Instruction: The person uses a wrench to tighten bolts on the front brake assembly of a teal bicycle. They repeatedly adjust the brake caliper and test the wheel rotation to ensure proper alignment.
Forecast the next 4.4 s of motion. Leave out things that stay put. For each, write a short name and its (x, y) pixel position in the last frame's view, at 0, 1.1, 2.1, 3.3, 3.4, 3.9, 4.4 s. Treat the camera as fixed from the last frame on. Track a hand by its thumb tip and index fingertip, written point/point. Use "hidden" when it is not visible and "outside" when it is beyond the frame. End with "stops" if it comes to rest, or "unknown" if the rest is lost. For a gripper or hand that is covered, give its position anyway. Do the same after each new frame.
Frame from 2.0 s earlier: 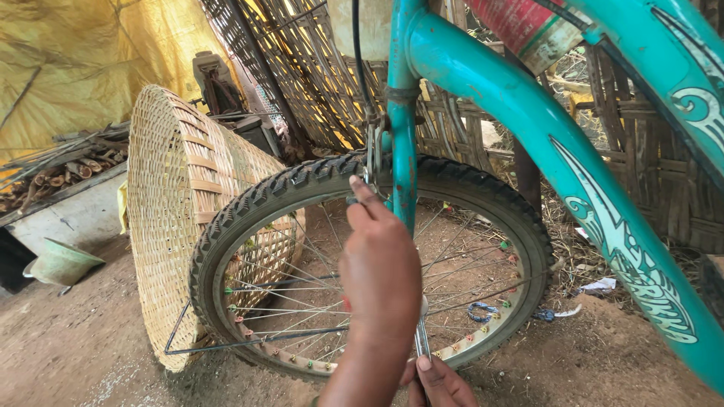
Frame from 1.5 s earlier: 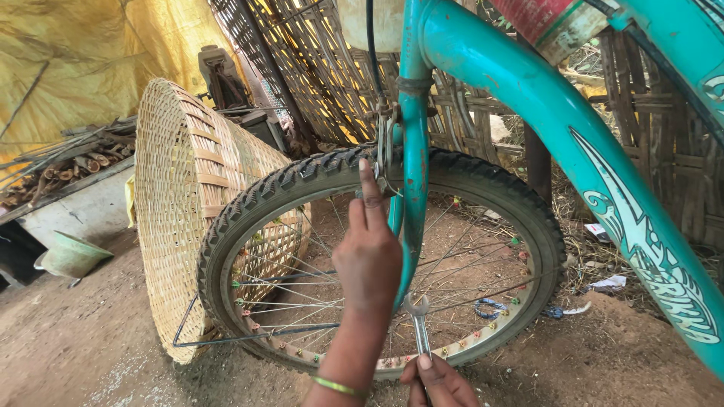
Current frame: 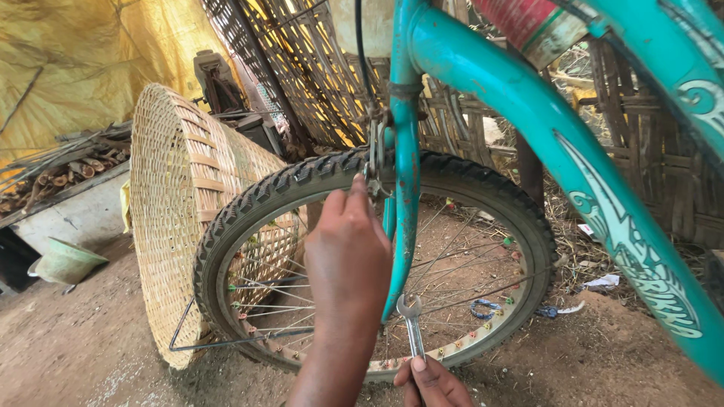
small dark open-ended wrench: (360, 201) (239, 173) (368, 198) (359, 202) (371, 207) (340, 199) (305, 205)
left hand: (364, 203)/(358, 181) (245, 185)/(235, 153) (367, 211)/(359, 181) (371, 204)/(360, 195) (402, 208)/(387, 213) (344, 196)/(339, 188) (317, 197)/(308, 197)

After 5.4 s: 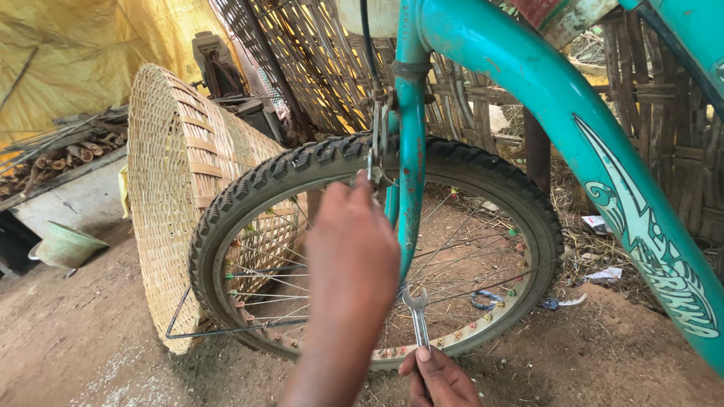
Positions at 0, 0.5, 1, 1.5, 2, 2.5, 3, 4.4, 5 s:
small dark open-ended wrench: (366, 188) (366, 186) (288, 136) (329, 206) (345, 198) (341, 207) (398, 221) (316, 179) (322, 184)
larger silver open-ended wrench: (422, 337) (417, 340) (417, 338) (418, 339) (424, 339) (416, 341) (402, 346) (413, 341) (417, 341)
left hand: (369, 207)/(361, 186) (377, 212)/(356, 159) (284, 159)/(287, 116) (349, 199)/(337, 197) (357, 197)/(349, 195) (358, 194)/(354, 201) (384, 198)/(403, 216) (286, 166)/(309, 169) (293, 186)/(307, 181)
right hand: (424, 353)/(407, 372) (419, 356)/(402, 376) (420, 356)/(402, 374) (421, 357)/(403, 375) (426, 352)/(408, 372) (417, 354)/(400, 374) (403, 359)/(388, 380) (415, 358)/(398, 376) (419, 355)/(401, 374)

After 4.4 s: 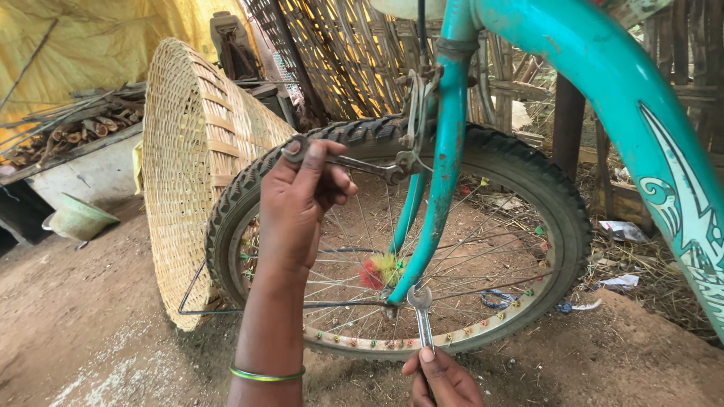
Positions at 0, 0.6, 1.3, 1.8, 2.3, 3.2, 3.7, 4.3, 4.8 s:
small dark open-ended wrench: (345, 162) (348, 169) (353, 175) (343, 174) (348, 175) (362, 173) (366, 176) (388, 216) (341, 193)
larger silver open-ended wrench: (425, 337) (429, 338) (428, 338) (423, 337) (424, 339) (422, 340) (429, 339) (430, 332) (410, 340)
left hand: (315, 146)/(337, 151) (319, 168)/(333, 164) (348, 177)/(327, 177) (326, 178)/(320, 182) (333, 180)/(328, 185) (388, 174)/(368, 173) (419, 185)/(376, 175) (407, 204)/(390, 212) (355, 198)/(354, 183)
right hand: (427, 354)/(409, 371) (431, 352)/(412, 370) (429, 352)/(411, 370) (425, 355)/(409, 374) (426, 356)/(409, 374) (423, 356)/(408, 375) (430, 354)/(413, 372) (430, 348)/(414, 366) (412, 358)/(397, 375)

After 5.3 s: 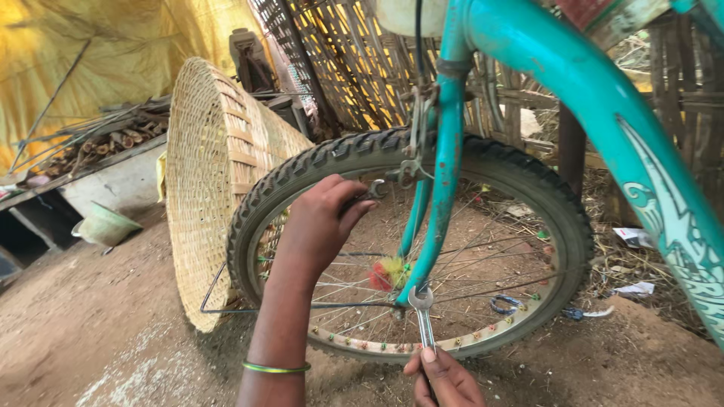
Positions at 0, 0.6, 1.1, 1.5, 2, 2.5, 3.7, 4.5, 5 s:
small dark open-ended wrench: (348, 200) (356, 188) (358, 186) (359, 187) (358, 186) (354, 189) (345, 188) (336, 186) (340, 186)
larger silver open-ended wrench: (428, 338) (428, 336) (429, 337) (429, 336) (431, 338) (421, 340) (468, 149) (428, 178) (433, 181)
left hand: (373, 204)/(362, 192) (380, 194)/(372, 180) (388, 196)/(378, 184) (386, 192)/(373, 185) (382, 192)/(364, 184) (384, 187)/(366, 183) (373, 190)/(359, 185) (366, 188)/(353, 182) (368, 189)/(353, 183)
right hand: (430, 354)/(411, 370) (431, 353)/(413, 370) (431, 353)/(414, 370) (433, 351)/(414, 369) (433, 352)/(414, 369) (422, 354)/(405, 373) (482, 158)/(481, 144) (451, 182)/(435, 171) (461, 181)/(440, 174)

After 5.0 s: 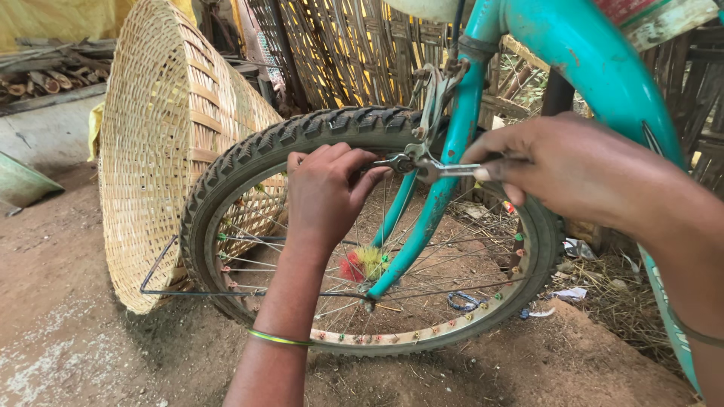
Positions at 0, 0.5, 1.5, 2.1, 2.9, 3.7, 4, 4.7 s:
small dark open-ended wrench: (358, 165) (358, 165) (360, 168) (361, 165) (358, 164) (363, 226) (311, 239) (371, 245)
larger silver open-ended wrench: (468, 171) (510, 171) (473, 173) (467, 173) (441, 178) (489, 210) (462, 259) (429, 255)
left hand: (389, 172)/(371, 164) (390, 172)/(374, 165) (395, 175)/(374, 166) (393, 171)/(373, 166) (392, 168)/(377, 159) (397, 227)/(385, 234) (345, 251)/(331, 255) (391, 238)/(393, 240)
right hand: (503, 174)/(473, 164) (521, 174)/(538, 184) (491, 175)/(478, 170) (495, 176)/(477, 164) (467, 183)/(448, 167) (494, 233)/(494, 207) (457, 262)/(452, 252) (442, 259)/(446, 257)

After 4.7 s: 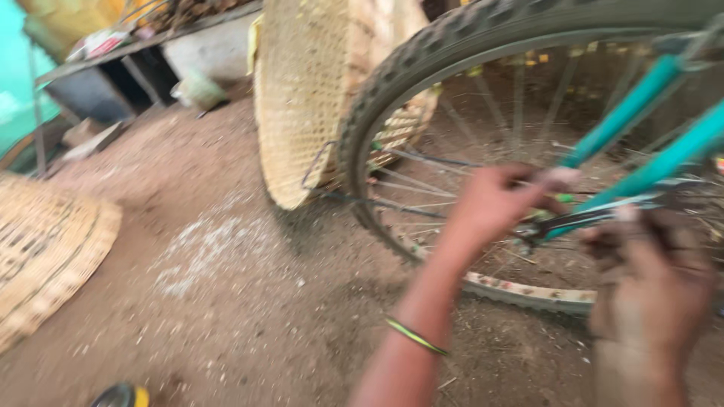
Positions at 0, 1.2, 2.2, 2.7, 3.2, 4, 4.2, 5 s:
small dark open-ended wrench: (523, 185) (488, 197) (478, 223) (477, 222) (463, 222) (486, 219) (464, 207) (498, 210)
larger silver open-ended wrench: (611, 210) (570, 254) (568, 274) (556, 272) (528, 292) (565, 248) (546, 250) (533, 273)
left hand: (558, 179)/(552, 184) (516, 195)/(510, 194) (487, 225)/(479, 221) (488, 221)/(483, 214) (477, 219)/(480, 216) (515, 229)/(509, 221) (493, 213)/(490, 206) (514, 210)/(528, 211)
right hand: (632, 218)/(641, 217) (565, 272)/(553, 280) (578, 287)/(569, 267) (566, 284)/(556, 269) (526, 293)/(518, 295) (607, 256)/(572, 237) (663, 246)/(589, 248) (551, 290)/(521, 292)

